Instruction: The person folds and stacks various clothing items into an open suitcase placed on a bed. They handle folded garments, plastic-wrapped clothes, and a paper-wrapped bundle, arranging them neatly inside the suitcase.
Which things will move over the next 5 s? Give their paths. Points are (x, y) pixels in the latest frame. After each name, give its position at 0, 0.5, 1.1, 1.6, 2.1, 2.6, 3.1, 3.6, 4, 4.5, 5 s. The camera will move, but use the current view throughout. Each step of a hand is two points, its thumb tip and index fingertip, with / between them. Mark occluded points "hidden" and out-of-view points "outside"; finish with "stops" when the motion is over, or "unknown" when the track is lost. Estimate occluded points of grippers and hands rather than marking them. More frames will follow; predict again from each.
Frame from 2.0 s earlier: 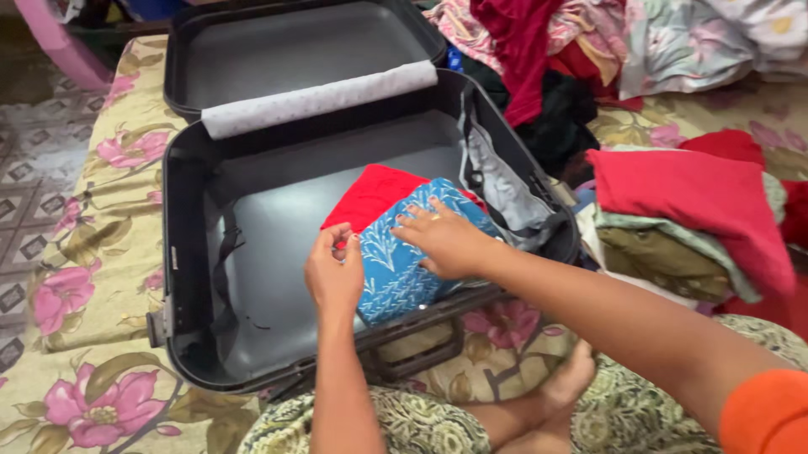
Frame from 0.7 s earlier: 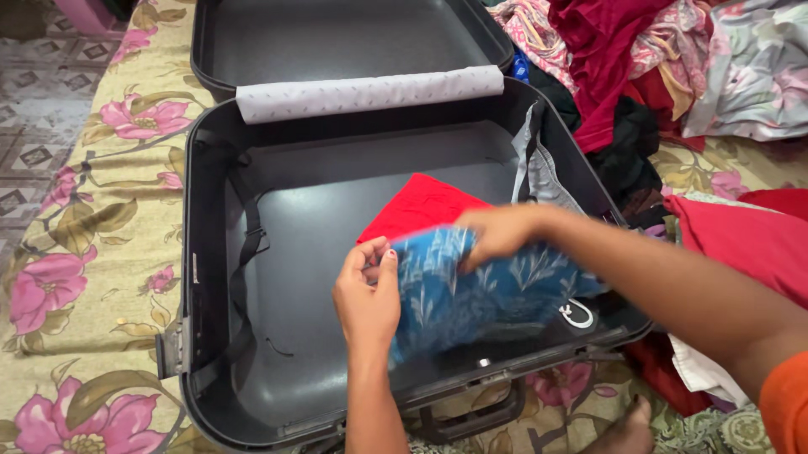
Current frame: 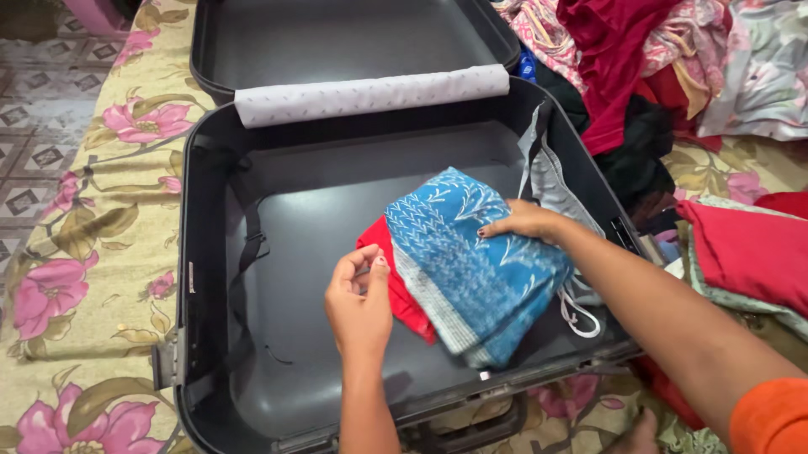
blue leaf-patterned garment: (477, 262) (474, 257) (789, 234) outside (755, 243) stops
red folded garment: (395, 277) (401, 277) (731, 272) stops
left hand: (380, 259)/(374, 249) (369, 262)/(365, 252) (409, 280)/(407, 273) (479, 313)/(477, 301) (489, 374)/(487, 354) outside unknown
right hand: (483, 240)/(486, 229) (509, 244)/(497, 218) outside (767, 309)/outside (658, 357)/(718, 276) outside outside outside outside outside outside/(482, 422)

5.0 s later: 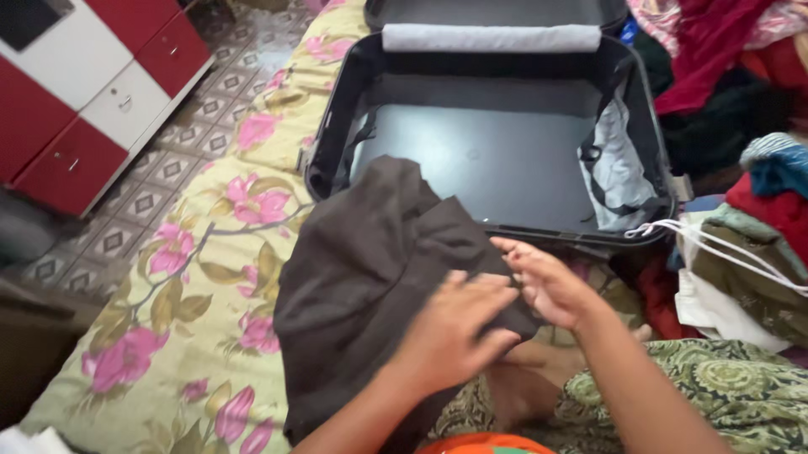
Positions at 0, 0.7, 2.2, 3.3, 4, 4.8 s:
dark brown folded garment: (372, 296) (384, 298) (512, 136) (529, 142) (535, 150) (528, 142)
left hand: (505, 338)/(505, 291) (291, 317)/(302, 304) (466, 139)/(438, 115) (492, 180)/(473, 169) (494, 181)/(477, 166) (473, 150)/(467, 153)
right hand: (511, 260)/(491, 241) (472, 274)/(450, 260) (539, 175)/(582, 154) (493, 170)/(511, 127) (600, 108)/(590, 113) (498, 173)/(498, 139)

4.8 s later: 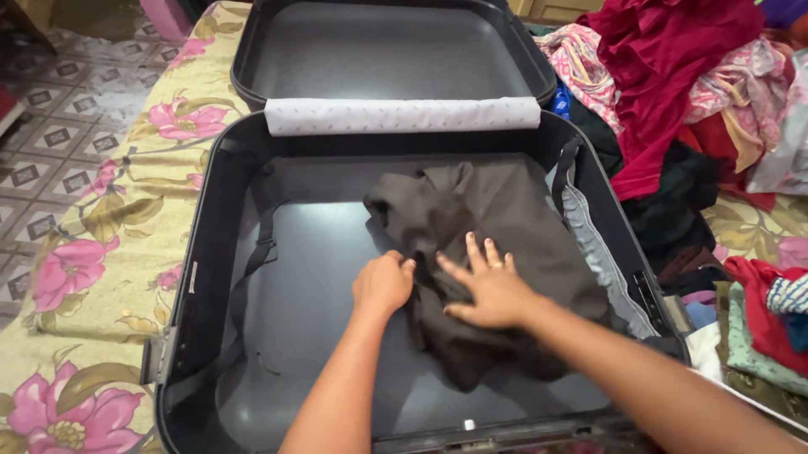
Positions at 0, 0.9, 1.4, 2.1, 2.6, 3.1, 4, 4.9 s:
dark brown folded garment: (486, 265) (464, 269) (474, 260) (483, 262) (379, 235) stops
left hand: (410, 262)/(401, 262) (443, 233)/(385, 197) (463, 230)/(395, 189) (431, 278)/(411, 280) outside unknown
right hand: (449, 298)/(441, 248) (478, 262)/(494, 212) (479, 256)/(494, 203) (533, 292)/(537, 265) outside unknown

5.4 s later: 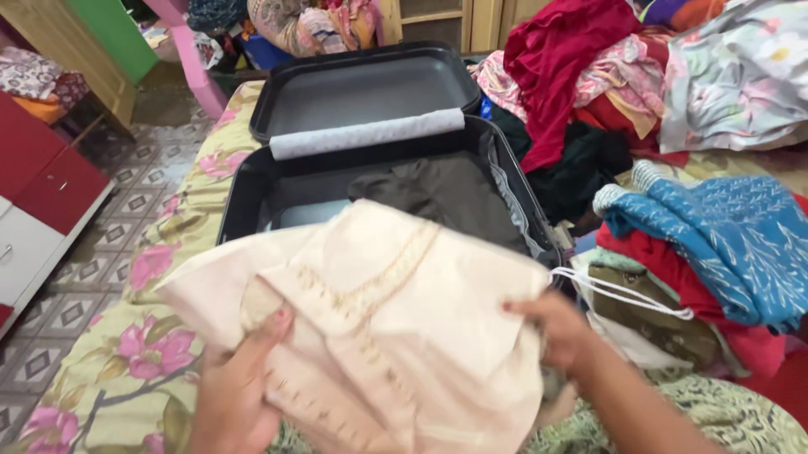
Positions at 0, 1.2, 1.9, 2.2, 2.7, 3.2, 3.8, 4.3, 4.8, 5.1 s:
cream embroidered shirt: (391, 322) (441, 220) (446, 222) (447, 226) (446, 223) (449, 223) (438, 224) (399, 219) stops
left hand: (282, 316)/(274, 284) (424, 269)/(415, 259) (447, 322)/(433, 278) (445, 323)/(433, 279) (429, 288)/(438, 244) (426, 282)/(438, 244) (378, 297)/(370, 303) outside outside outside
right hand: (508, 309)/(492, 296) (493, 253)/(505, 220) (431, 281)/(442, 235) (435, 283)/(445, 237) (461, 311)/(449, 240) (461, 300)/(445, 237) (450, 284)/(447, 251) outside/(59, 450) outside outside

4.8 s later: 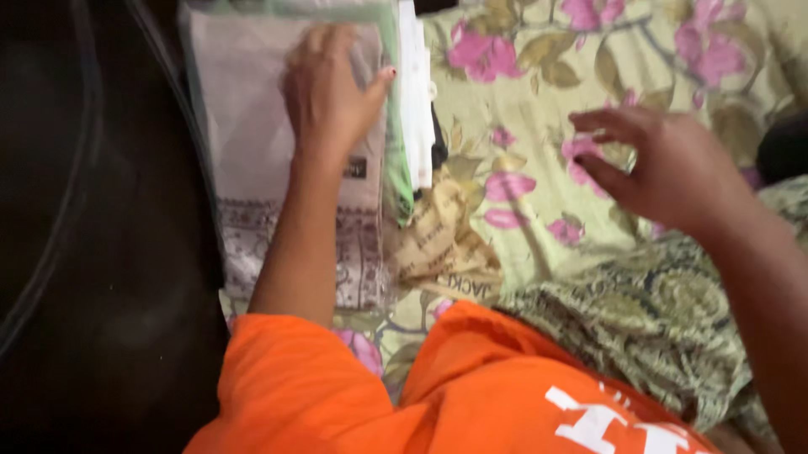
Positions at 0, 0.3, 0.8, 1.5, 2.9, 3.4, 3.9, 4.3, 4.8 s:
plastic-wrapped pink garment: (290, 164) (301, 185) (320, 163) outside outside outside outside outside outside
left hand: (389, 76)/(354, 37) (394, 130)/(343, 67) (376, 107)/(373, 59) outside outside outside outside outside outside
right hand: (581, 164)/(581, 124) (546, 179)/(540, 144) (601, 199)/(598, 159) outside outside outside outside outside outside

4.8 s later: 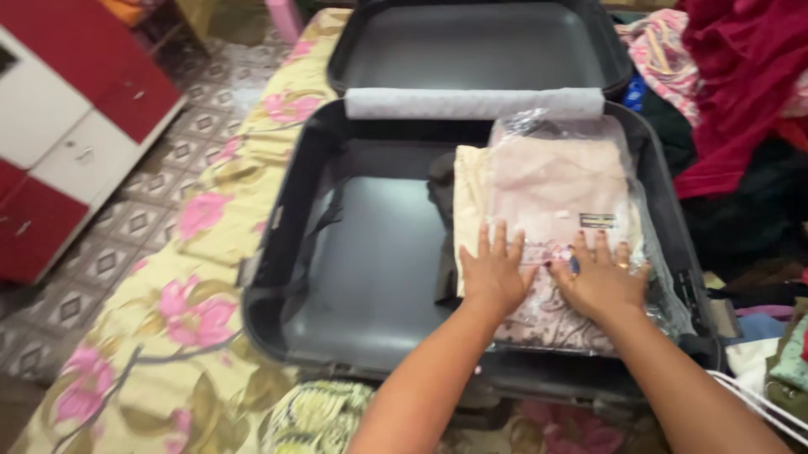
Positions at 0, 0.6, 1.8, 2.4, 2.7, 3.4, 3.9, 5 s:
plastic-wrapped pink garment: (558, 227) (540, 159) stops
green folded garment: outside outside outside hidden outside hidden outside (652, 383)
left hand: (540, 270)/(521, 230) (289, 357)/(271, 334) outside outside outside outside outside (508, 342)/(496, 301)
right hand: (555, 269)/(582, 237) (297, 332)/(282, 280) outside outside outside outside outside/(407, 453) (769, 349)/(736, 317)

